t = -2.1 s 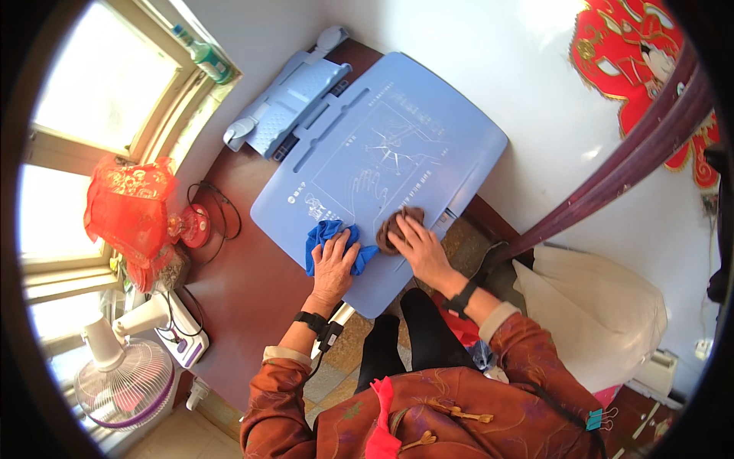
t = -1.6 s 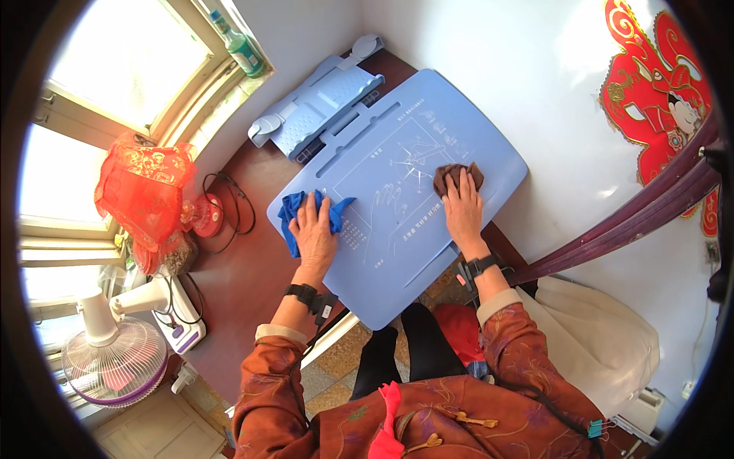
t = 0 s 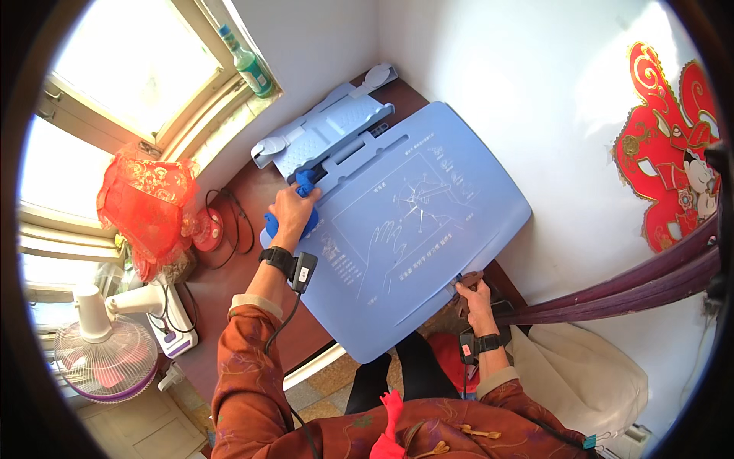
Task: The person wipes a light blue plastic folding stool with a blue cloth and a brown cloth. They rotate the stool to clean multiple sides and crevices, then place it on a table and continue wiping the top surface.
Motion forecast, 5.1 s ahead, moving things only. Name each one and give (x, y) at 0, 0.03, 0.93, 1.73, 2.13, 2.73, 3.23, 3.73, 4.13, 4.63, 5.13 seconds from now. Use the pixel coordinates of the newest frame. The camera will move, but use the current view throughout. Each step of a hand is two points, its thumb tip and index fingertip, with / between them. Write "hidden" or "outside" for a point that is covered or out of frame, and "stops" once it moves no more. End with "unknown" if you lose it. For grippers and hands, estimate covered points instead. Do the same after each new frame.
light blue plastic folding desk: (390, 218) (390, 219) (392, 229) (395, 234) (398, 229) (394, 231) (398, 233) (402, 227) (389, 229) (376, 237) (379, 233)
blue cloth: (298, 204) (298, 204) (293, 209) (297, 218) (290, 212) (282, 206) (287, 218) (282, 208) (279, 211) (281, 222) (287, 228)
brown cloth: (468, 287) (468, 286) (475, 303) (477, 305) (480, 302) (479, 305) (488, 308) (503, 301) (485, 297) (458, 307) (454, 307)
left hand: (319, 192)/(308, 193) (318, 191)/(307, 193) (310, 195)/(298, 201) (314, 204)/(303, 210) (305, 199)/(295, 204) (298, 195)/(289, 201) (300, 206)/(293, 215) (292, 197)/(288, 205) (292, 199)/(284, 205) (300, 208)/(288, 210) (302, 218)/(293, 221)
right hand: (457, 284)/(463, 277) (458, 285)/(463, 277) (465, 299)/(471, 293) (467, 296)/(476, 299) (466, 294)/(479, 295) (465, 298)/(478, 299) (473, 303)/(485, 302) (488, 294)/(501, 300) (471, 290)/(482, 291) (449, 296)/(452, 298) (444, 300)/(448, 303)

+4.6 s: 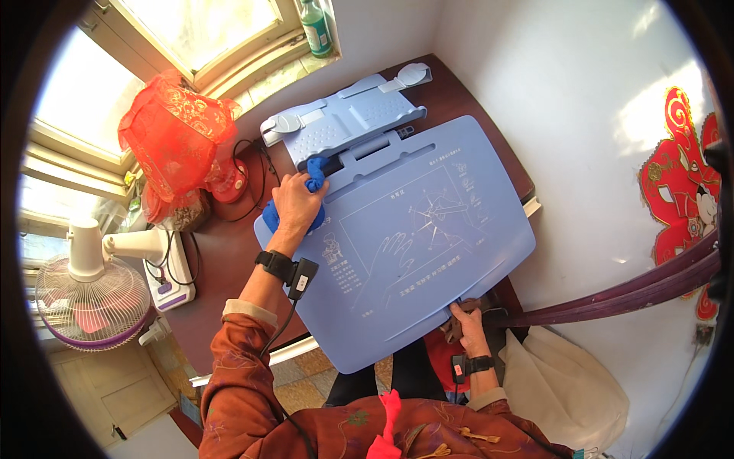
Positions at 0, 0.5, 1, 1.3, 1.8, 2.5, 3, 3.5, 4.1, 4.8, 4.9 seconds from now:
light blue plastic folding desk: (396, 229) (398, 226) (400, 226) (399, 227) (394, 215) (387, 173) (397, 158) (385, 155) (384, 153) (396, 162) (397, 162)
blue cloth: (305, 195) (308, 203) (314, 201) (311, 206) (298, 181) (283, 138) (275, 121) (270, 118) (272, 123) (282, 150) (282, 150)
brown cloth: (461, 314) (457, 314) (458, 316) (460, 319) (451, 323) (428, 279) (426, 261) (433, 257) (433, 259) (444, 256) (444, 254)
left hand: (327, 185)/(313, 185) (325, 196)/(316, 197) (333, 199)/(316, 201) (331, 204)/(315, 204) (324, 180)/(301, 173) (310, 143)/(281, 112) (301, 120)/(273, 98) (293, 114)/(268, 103) (299, 124)/(271, 114) (312, 148)/(278, 136) (311, 147)/(278, 134)
right hand: (454, 302)/(457, 304) (448, 305)/(452, 309) (447, 309)/(451, 318) (450, 311)/(453, 318) (440, 308)/(441, 314) (420, 263)/(415, 265) (423, 242)/(416, 246) (425, 237)/(426, 247) (430, 242)/(425, 244) (434, 255)/(439, 259) (435, 257)/(440, 262)

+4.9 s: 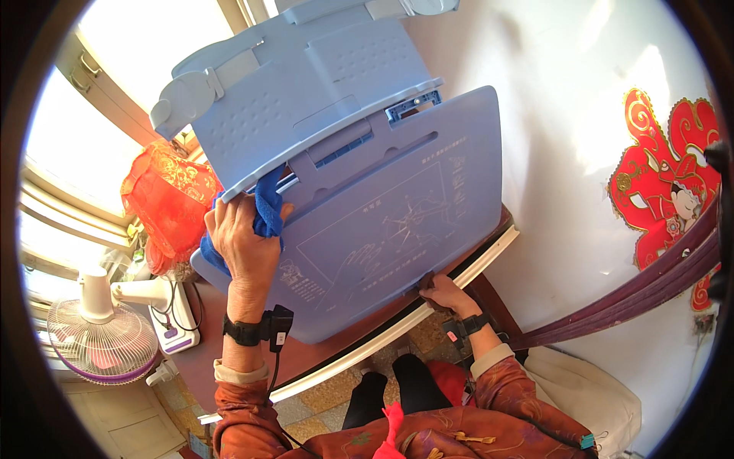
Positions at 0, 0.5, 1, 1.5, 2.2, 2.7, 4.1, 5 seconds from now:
light blue plastic folding desk: (369, 209) (365, 211) (360, 217) (358, 218) (360, 222) (357, 222) (390, 258) (394, 251)
blue cloth: (264, 212) (263, 202) (262, 202) (269, 196) (273, 190) (266, 186) (308, 234) (313, 223)
brown cloth: (429, 287) (425, 285) (449, 235) (383, 124) (426, 120) (428, 308) (465, 342) (465, 325)
left hand: (288, 208)/(259, 199) (284, 203)/(257, 190) (281, 205)/(258, 192) (285, 199)/(264, 184) (292, 191)/(273, 179) (283, 187)/(268, 180) (324, 233)/(313, 232) (329, 220)/(317, 221)
right hand: (420, 290)/(425, 294) (432, 292)/(434, 287) (441, 246)/(438, 240) (388, 123)/(375, 100) (415, 125)/(417, 121) (431, 296)/(431, 296) (468, 327)/(470, 327) (464, 312)/(466, 311)

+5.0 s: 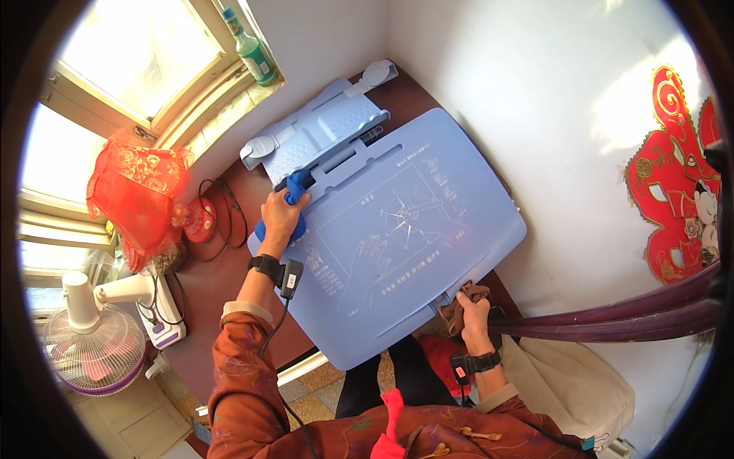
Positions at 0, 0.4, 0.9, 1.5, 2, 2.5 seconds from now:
light blue plastic folding desk: (382, 226) (381, 226) (373, 225) stops
blue cloth: (291, 200) (280, 200) (257, 186) (252, 186) (261, 183) (260, 210)
brown cloth: (460, 306) (460, 308) (447, 174) (399, 75) (371, 89) (389, 89)
left hand: (308, 195)/(296, 197) (276, 194)/(271, 185) (245, 156)/(250, 162) (246, 155)/(252, 161) (257, 150)/(263, 156) (267, 186)/(272, 192)
right hand: (459, 293)/(461, 292) (458, 297)/(462, 293) (433, 170)/(443, 163) (392, 81)/(392, 67) (370, 100)/(362, 93) (392, 95)/(379, 80)

